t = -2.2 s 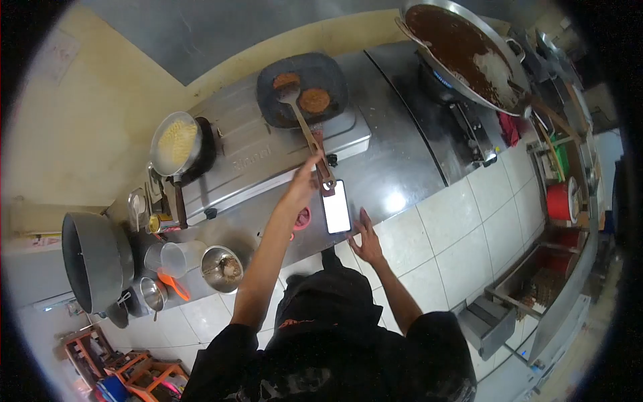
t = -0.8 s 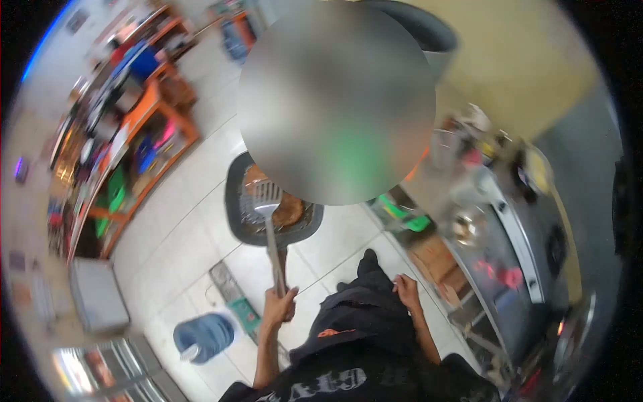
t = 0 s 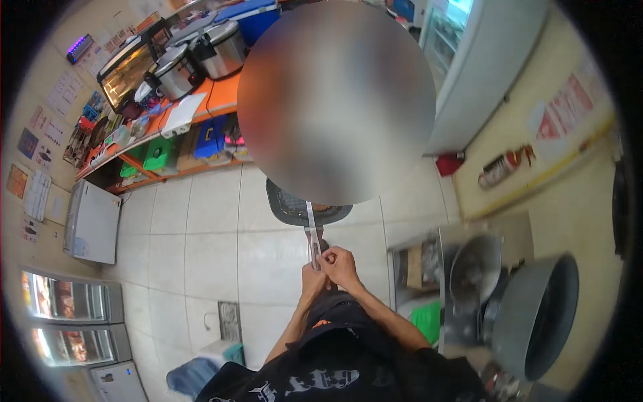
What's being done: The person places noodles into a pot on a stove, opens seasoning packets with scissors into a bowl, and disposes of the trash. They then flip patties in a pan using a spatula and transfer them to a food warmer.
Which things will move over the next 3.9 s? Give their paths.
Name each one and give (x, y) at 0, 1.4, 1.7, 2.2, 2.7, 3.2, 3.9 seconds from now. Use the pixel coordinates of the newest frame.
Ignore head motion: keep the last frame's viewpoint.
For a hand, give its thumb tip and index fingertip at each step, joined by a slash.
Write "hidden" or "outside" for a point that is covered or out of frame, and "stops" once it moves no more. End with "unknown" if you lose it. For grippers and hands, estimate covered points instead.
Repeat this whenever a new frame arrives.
square black grill pan: (306, 208) outside outside outside outside (229, 11) (205, 28)
slotted metal spatula: (311, 223) outside outside outside outside (229, 1) (208, 27)
round brown patty: (320, 206) outside outside outside outside (231, 10) (210, 25)
food warmer sliding glass door: hidden hidden hidden hidden (176, 27) (176, 27) (162, 43)
left hand: (328, 260)/(328, 270) (314, 6)/(312, 7) (310, 1)/(308, 1) outside outside (249, 5)/(251, 4) (219, 17)/(222, 17)
right hand: (318, 256)/(326, 258) outside outside outside outside outside/(231, 1) (177, 33)/(174, 35)

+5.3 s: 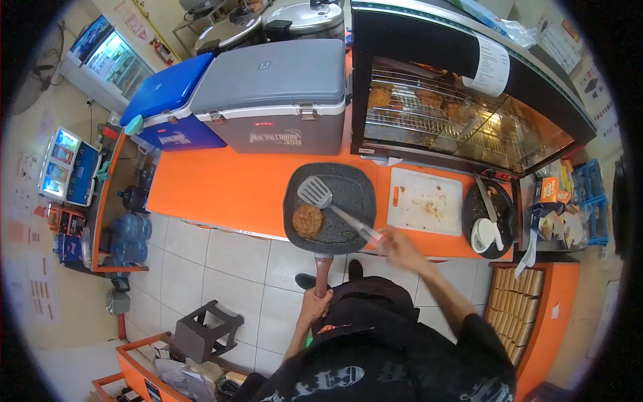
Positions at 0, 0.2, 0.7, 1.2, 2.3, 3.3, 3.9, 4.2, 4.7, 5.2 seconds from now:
square black grill pan: (330, 208) (336, 218) (344, 211) (348, 197) (336, 200) (190, 229) (109, 231) (94, 218) (94, 163) (117, 112)
slotted metal spatula: (341, 213) (376, 215) (373, 233) (433, 171) (370, 229) (197, 241) (112, 236) (97, 223) (95, 167) (117, 117)
round brown patty: (306, 219) (314, 228) (329, 218) (409, 145) hidden hidden hidden hidden hidden hidden
food warmer sliding glass door: (497, 133) (497, 133) (497, 133) (497, 133) (497, 133) (451, 122) hidden hidden hidden hidden
left hand: (333, 291)/(328, 298) (339, 298)/(333, 306) (346, 293)/(341, 301) (348, 277)/(340, 286) (343, 283)/(338, 290) (223, 288)/(222, 296) (127, 260)/(127, 267) (107, 242)/(106, 247) (94, 190)/(92, 194) (112, 137)/(110, 140)
right hand: (383, 247)/(380, 236) (430, 217)/(423, 215) (419, 241)/(416, 241) (466, 199)/(461, 198) (409, 255)/(406, 252) (426, 119)/(428, 111) (203, 201)/(207, 196) (131, 213)/(130, 210) (101, 178)/(102, 185) (129, 113)/(132, 114)

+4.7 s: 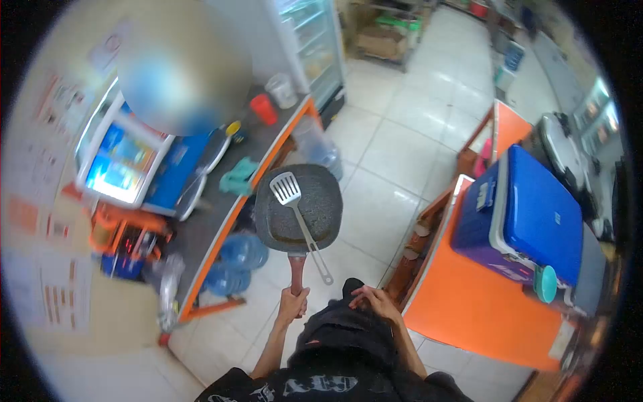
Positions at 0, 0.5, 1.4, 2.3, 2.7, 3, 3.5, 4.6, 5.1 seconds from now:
square black grill pan: (298, 208) (344, 106) (414, 17) outside outside outside outside outside outside
slotted metal spatula: (302, 223) (345, 115) (414, 19) outside outside outside outside outside outside
left hand: (309, 289)/(304, 299) (338, 155)/(334, 160) (410, 23)/(405, 23) outside outside outside outside outside outside
right hand: (367, 288)/(356, 296) (412, 142)/(411, 146) (443, 97)/(443, 101) (458, 37)/(457, 38) (466, 29)/(466, 30) (470, 18)/(469, 19) (457, 7)/(458, 8) outside (475, 9)/(477, 11)

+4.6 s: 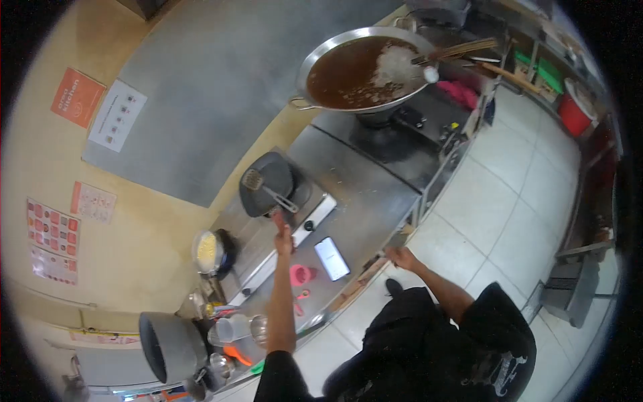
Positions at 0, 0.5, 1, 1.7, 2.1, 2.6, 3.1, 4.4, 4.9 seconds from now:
pink plastic cup: (299, 274) (299, 274) (299, 274) (299, 274) (299, 274) (299, 274) (300, 274) outside outside
left hand: (287, 224)/(290, 234) (406, 322)/(387, 325) (437, 323)/(433, 323) (468, 339)/(469, 340) (462, 381)/(467, 380) (361, 388)/(356, 388) (362, 400)/(365, 399) outside (279, 400)/(281, 399)
right hand: (387, 252)/(388, 257) (515, 330)/(517, 330) (479, 185)/(480, 189) (447, 148)/(450, 151) (499, 278)/(502, 275) (383, 298)/(380, 292) (290, 291)/(290, 274) outside outside

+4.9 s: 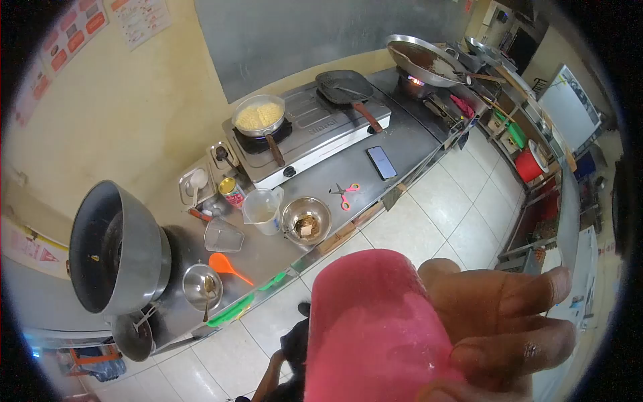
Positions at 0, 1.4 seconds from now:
pink plastic cup: (377, 327) (366, 200)

